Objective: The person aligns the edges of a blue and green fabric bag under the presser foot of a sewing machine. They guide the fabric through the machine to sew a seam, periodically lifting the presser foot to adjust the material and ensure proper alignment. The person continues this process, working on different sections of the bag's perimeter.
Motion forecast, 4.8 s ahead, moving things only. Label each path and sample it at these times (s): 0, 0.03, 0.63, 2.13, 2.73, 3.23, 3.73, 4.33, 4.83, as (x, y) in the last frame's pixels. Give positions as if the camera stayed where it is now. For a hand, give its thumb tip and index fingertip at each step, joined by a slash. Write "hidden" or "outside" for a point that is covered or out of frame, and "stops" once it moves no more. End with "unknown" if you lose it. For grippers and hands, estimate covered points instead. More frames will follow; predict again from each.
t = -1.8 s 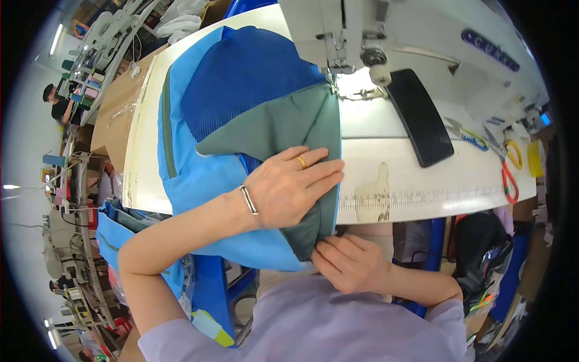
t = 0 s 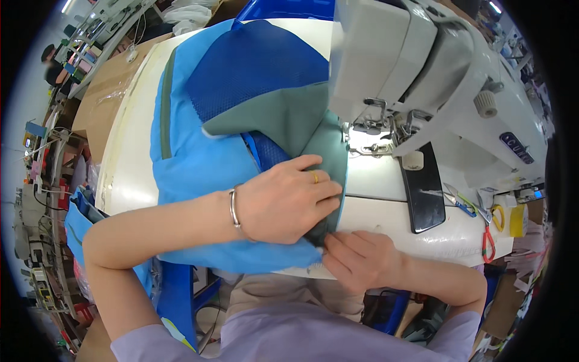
blue and green fabric bag: (249, 148) (250, 146) (238, 119) (227, 177) (254, 199) (230, 174) (230, 187) (234, 177) (238, 143)
left hand: (309, 217)/(331, 203) (311, 213)/(332, 200) (189, 64)/(189, 60) (303, 212)/(330, 196) (312, 141)/(324, 138) (294, 318)/(295, 312) (322, 237)/(344, 210) (311, 238)/(337, 209) (309, 193)/(333, 167)
right hand: (330, 260)/(327, 249) (332, 257)/(328, 246) (333, 202)/(338, 194) (277, 311)/(273, 305) (274, 306)/(276, 301) (280, 312)/(279, 307) (282, 320)/(277, 314) (284, 326)/(287, 324) (297, 299)/(297, 296)

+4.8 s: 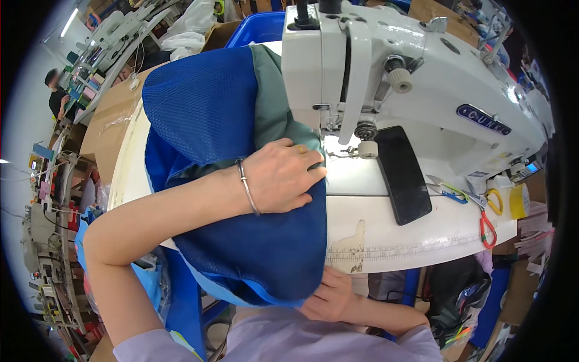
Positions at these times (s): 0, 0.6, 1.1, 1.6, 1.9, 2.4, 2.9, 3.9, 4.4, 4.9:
blue and green fabric bag: (233, 158) (234, 145) (242, 184) (238, 188) (239, 183) (236, 180) (235, 180) (234, 187) (231, 188) (234, 176)
left hand: (299, 199)/(318, 173) (303, 205)/(319, 185) (281, 305)/(314, 284) (223, 252)/(249, 242) (282, 269)/(302, 252) (282, 268)/(302, 244) (271, 259)/(302, 241) (261, 265)/(293, 248) (281, 282)/(313, 245) (280, 276)/(319, 236)
right hand: (295, 298)/(295, 294) (282, 289)/(282, 279) (267, 305)/(260, 297) (296, 300)/(286, 291) (297, 296)/(286, 287) (294, 297)/(282, 289) (309, 283)/(304, 273) (309, 289)/(303, 279) (311, 297)/(307, 288) (315, 290)/(309, 280)

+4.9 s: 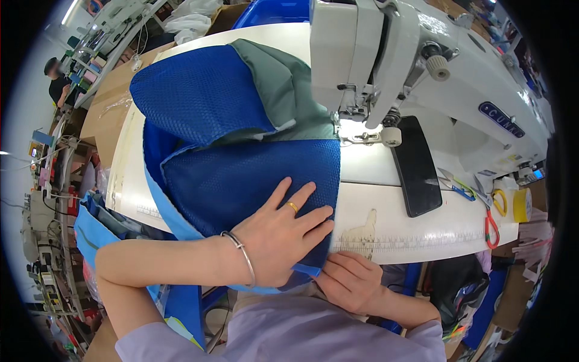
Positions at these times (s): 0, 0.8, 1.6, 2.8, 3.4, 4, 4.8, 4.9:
blue and green fabric bag: (240, 158) (239, 152) (253, 136) (250, 123) (245, 98) (246, 118) (237, 129) (238, 129)
left hand: (284, 264)/(327, 223) (295, 238)/(336, 202) (284, 222)/(314, 204) (294, 228)/(321, 208) (309, 165)/(327, 152) (310, 218)/(315, 217) (305, 167)/(318, 148) (306, 165)/(323, 144)
right hand: (321, 280)/(316, 269) (334, 261)/(328, 249) (320, 262)/(316, 243) (326, 257)/(323, 238) (329, 204)/(325, 186) (323, 233)/(322, 220) (321, 228)/(320, 219) (321, 227)/(320, 221)

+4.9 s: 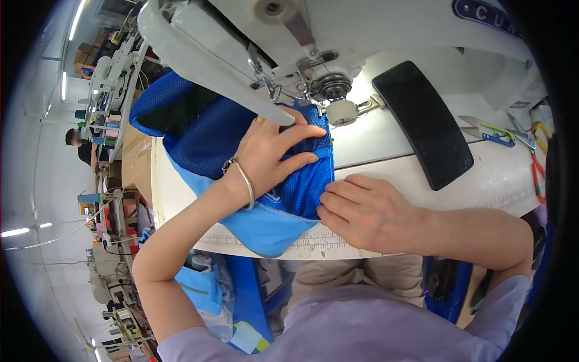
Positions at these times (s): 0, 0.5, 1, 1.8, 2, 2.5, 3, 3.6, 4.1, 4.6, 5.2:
blue and green fabric bag: (226, 149) (226, 152) (225, 159) (231, 149) (232, 142) (232, 137) (226, 129) (226, 129) (233, 133) (233, 131) (239, 124)
left hand: (309, 158)/(318, 131) (307, 151)/(316, 140) (299, 156)/(315, 145) (309, 161)/(324, 145) (314, 145)/(329, 130) (313, 135)/(327, 124) (304, 125)/(321, 121) (306, 126)/(316, 123) (306, 124)/(318, 122) (307, 123)/(318, 123) (316, 117)/(323, 119)
right hand: (338, 220)/(336, 213) (337, 219)/(337, 214) (338, 220)/(338, 216) (346, 216)/(337, 203) (349, 197)/(339, 186) (346, 187)/(336, 174) (342, 171)/(335, 156) (367, 98)/(369, 88) (369, 76)/(374, 72) (368, 94)/(372, 92) (374, 123)/(376, 127)

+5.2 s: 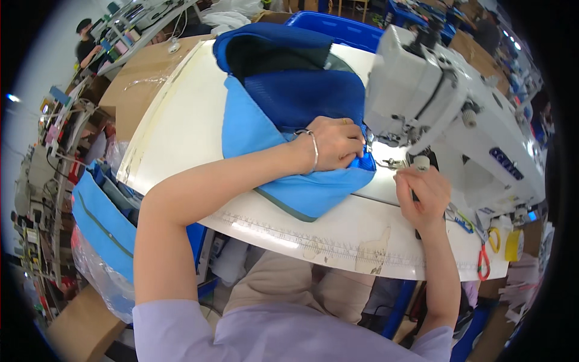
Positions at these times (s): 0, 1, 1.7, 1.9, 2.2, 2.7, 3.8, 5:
blue and green fabric bag: (285, 118) (228, 168) (180, 155) (182, 153) (182, 159) (201, 272) (90, 147) (227, 258)
left hand: (351, 151)/(356, 155) (257, 245)/(282, 221) (100, 165)/(104, 144) (102, 167)/(107, 140) (105, 169)/(120, 135) (137, 251)/(172, 248) unknown
right hand: (399, 178)/(403, 181) (352, 243)/(355, 235) (352, 239)/(355, 231) (355, 237)/(358, 230) (358, 235)/(360, 228) (297, 266)/(310, 237) (296, 298)/(347, 257) outside

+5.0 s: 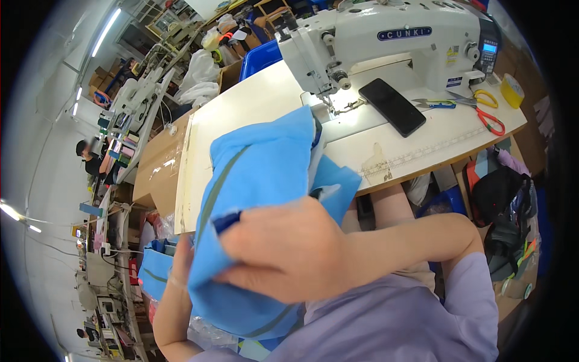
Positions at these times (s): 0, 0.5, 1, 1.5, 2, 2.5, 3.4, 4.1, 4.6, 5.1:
blue and green fabric bag: (262, 195) (164, 238) (252, 198) (250, 198) (289, 181) (293, 173) (280, 195) (295, 181) (294, 171) (295, 160)
left hand: (185, 211)/(213, 211) (145, 224)/(150, 204) (239, 190)/(232, 168) (286, 164)/(285, 143) (317, 147)/(319, 121) (318, 122)/(319, 109) (299, 149)/(295, 131) (327, 123)/(326, 107) (325, 149)/(327, 125) (322, 145)/(320, 134)
right hand: (215, 276)/(229, 258) (273, 311)/(255, 276) (233, 217)/(224, 214) (269, 178)/(265, 164) (336, 182)/(323, 163) (316, 200)/(313, 178) (279, 257)/(273, 238) (360, 138)/(355, 130) (358, 149)/(354, 140) (351, 153)/(356, 152)

